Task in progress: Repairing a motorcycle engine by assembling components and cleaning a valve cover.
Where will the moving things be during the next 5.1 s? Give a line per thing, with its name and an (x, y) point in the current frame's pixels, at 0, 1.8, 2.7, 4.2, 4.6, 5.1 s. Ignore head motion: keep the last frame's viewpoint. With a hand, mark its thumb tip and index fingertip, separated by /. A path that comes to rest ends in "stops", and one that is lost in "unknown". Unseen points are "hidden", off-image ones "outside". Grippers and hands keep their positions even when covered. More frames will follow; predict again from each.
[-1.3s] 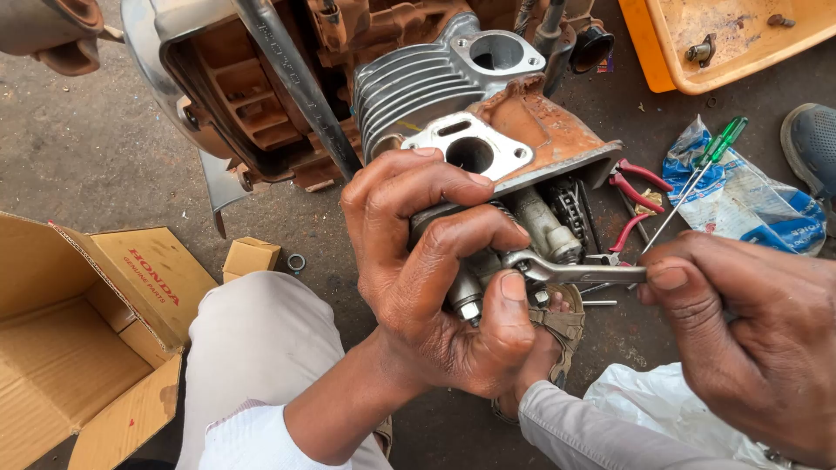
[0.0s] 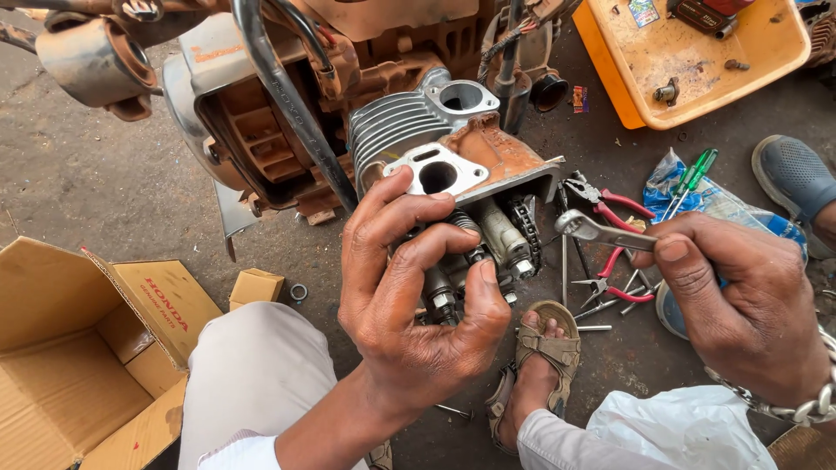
steel ring spanner: (640, 242) hidden (611, 269) (515, 176) (513, 179) (529, 181)
small knobbed tappet adjusting key: hidden hidden (509, 353) (464, 287) (462, 265) (463, 267)
left hand: (476, 274)/(465, 242) (504, 266)/(491, 243) (519, 388)/(511, 361) (495, 341)/(501, 325) (511, 316)/(510, 290) (509, 326)/(529, 266)
right hand: (661, 237)/(653, 252) outside/(820, 329) (655, 279)/(590, 275) (539, 216)/(526, 112) (543, 218)/(522, 109) (549, 225)/(536, 101)

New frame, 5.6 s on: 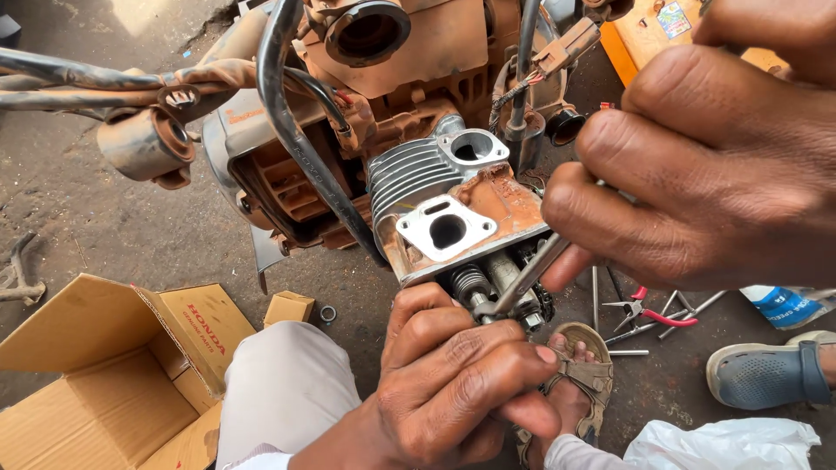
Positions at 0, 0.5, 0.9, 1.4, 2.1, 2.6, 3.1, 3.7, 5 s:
steel ring spanner: (555, 245) (564, 262) (574, 253) (558, 269) (528, 300) (527, 277) (544, 268) (536, 245) (543, 246)
small knobbed tappet adjusting key: (489, 320) (499, 324) (499, 315) hidden hidden outside outside outside outside
left hand: (569, 415)/(541, 358) (603, 407)/(553, 369) (577, 388)/(540, 354) (609, 434)/(597, 375) outside/(448, 452) outside outside outside outside
right hand: (569, 253)/(628, 167) (592, 235)/(672, 180) (581, 257)/(676, 197) (612, 338)/(754, 251) (537, 369)/(533, 328) (531, 360)/(517, 322) (535, 356)/(532, 307) (530, 340)/(524, 292) (534, 345)/(519, 298)

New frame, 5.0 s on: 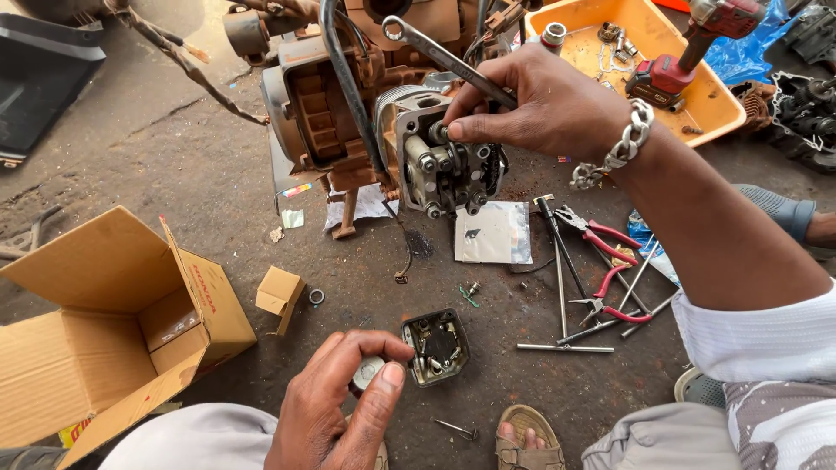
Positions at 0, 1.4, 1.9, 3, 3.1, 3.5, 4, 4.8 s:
steel ring spanner: (457, 67) (515, 179) (477, 318) (459, 349) (460, 349) (460, 345) (459, 344) (468, 327)
small knobbed tappet adjusting key: (368, 373) hidden hidden (423, 246) stops
left hand: (391, 366)/(398, 357) (410, 287)/(403, 309) (437, 213)/(435, 204) (449, 217)/(437, 205) stops
right hand: (456, 140)/(451, 125) (545, 182)/(525, 198) (486, 328)/(474, 330) (463, 349)/(454, 355) (464, 348)/(454, 354) (464, 347)/(455, 353) (463, 347)/(454, 353) (475, 333)/(465, 335)

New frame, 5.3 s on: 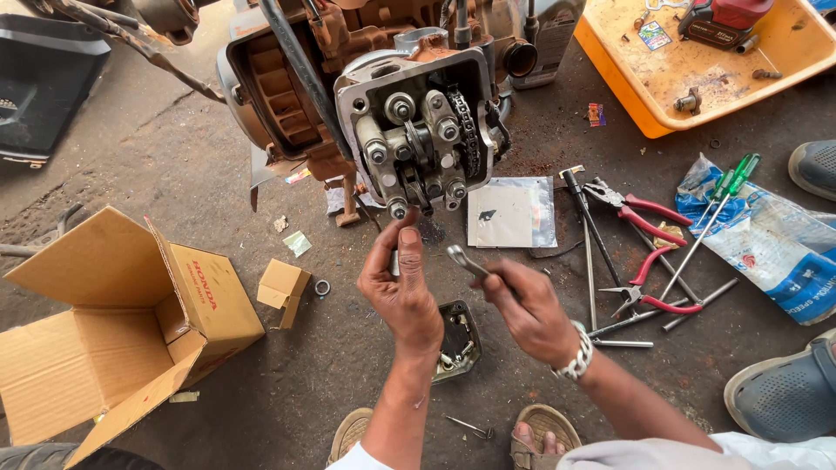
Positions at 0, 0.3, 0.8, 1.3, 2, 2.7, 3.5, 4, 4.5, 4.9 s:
steel ring spanner: (478, 270) (441, 243) (435, 249) (438, 246) (484, 205) (476, 198) (476, 200) (477, 201) (478, 202) (478, 217)
small knobbed tappet adjusting key: (395, 262) (389, 263) (391, 269) (392, 270) (401, 276) (405, 276) (426, 237) stops
left hand: (411, 232)/(409, 214) (423, 227)/(413, 210) (422, 227)/(411, 215) (421, 227)/(417, 224) (417, 236)/(409, 223) (425, 269)/(397, 264) (454, 256)/(442, 248) (457, 249)/(433, 243) (441, 249)/(439, 239) (449, 250)/(435, 246)
right hand: (487, 277)/(478, 284) (448, 260)/(438, 271) (446, 269)/(421, 276) (444, 265)/(462, 293) (508, 211)/(518, 210) (502, 209)/(524, 198) (499, 212)/(547, 197) (502, 214)/(545, 194) (502, 212)/(547, 197) (495, 230)/(501, 233)

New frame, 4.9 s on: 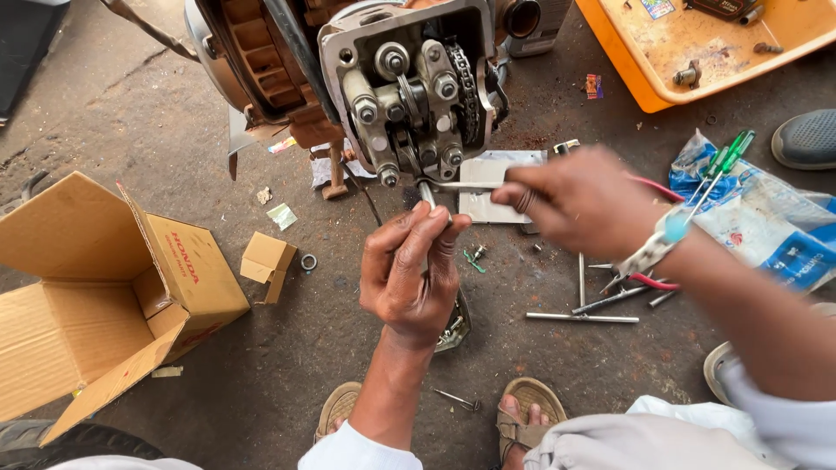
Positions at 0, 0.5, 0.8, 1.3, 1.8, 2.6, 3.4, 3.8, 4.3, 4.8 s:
steel ring spanner: (483, 185) (454, 216) (475, 235) (462, 265) (504, 288) (487, 301) (481, 239) (447, 221) (431, 220) (460, 203)
small knobbed tappet adjusting key: (428, 200) (429, 205) (428, 202) (411, 267) (482, 271) (461, 287) (449, 238) (396, 236) (418, 236) (431, 219)
left hand: (454, 219)/(441, 213) (457, 225)/(440, 221) (453, 220)/(443, 214) (402, 279)/(389, 217) (419, 198)/(412, 180) (424, 189)/(408, 171) (457, 254)/(464, 243) (411, 254)/(390, 245) (439, 251)/(416, 239) (454, 232)/(435, 235)
right hand: (502, 199)/(507, 203) (463, 218)/(459, 234) (472, 236)/(482, 251) (463, 267)/(477, 268) (504, 297)/(507, 313) (488, 311)/(494, 329) (491, 264)/(485, 279) (455, 237)/(450, 256) (429, 235)/(427, 255) (467, 211)/(486, 225)

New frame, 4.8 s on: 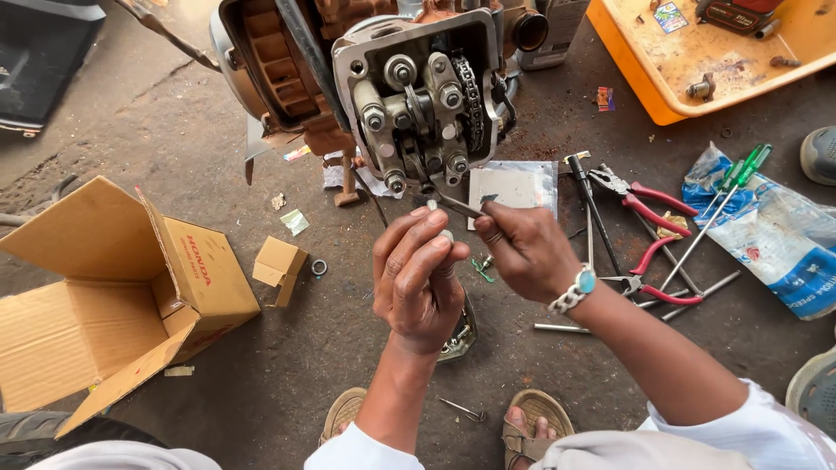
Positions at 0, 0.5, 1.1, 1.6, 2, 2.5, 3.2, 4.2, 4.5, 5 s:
steel ring spanner: (470, 210) (467, 210) (469, 210) (469, 209) (462, 221) (476, 249) (494, 286) (489, 290) (489, 262) (494, 197)
small knobbed tappet adjusting key: (440, 225) (439, 216) (435, 217) (428, 200) (431, 200) (428, 201) (488, 255) (475, 263) (443, 241) (392, 244)
left hand: (463, 238)/(443, 240) (466, 228)/(448, 231) (463, 228)/(434, 228) (441, 227)/(447, 222) (431, 244)/(450, 219) (437, 236)/(447, 222) (418, 214)/(414, 198) (418, 202)/(415, 188) (460, 252)/(458, 247) (401, 213)/(408, 203)
right hand: (477, 218)/(496, 232) (476, 217)/(496, 239) (477, 218)/(499, 236) (478, 215)/(498, 235) (465, 235)/(472, 262) (437, 240)/(415, 262) (501, 302)/(496, 333) (497, 302)/(496, 332) (507, 267)/(509, 284) (523, 199)/(543, 214)

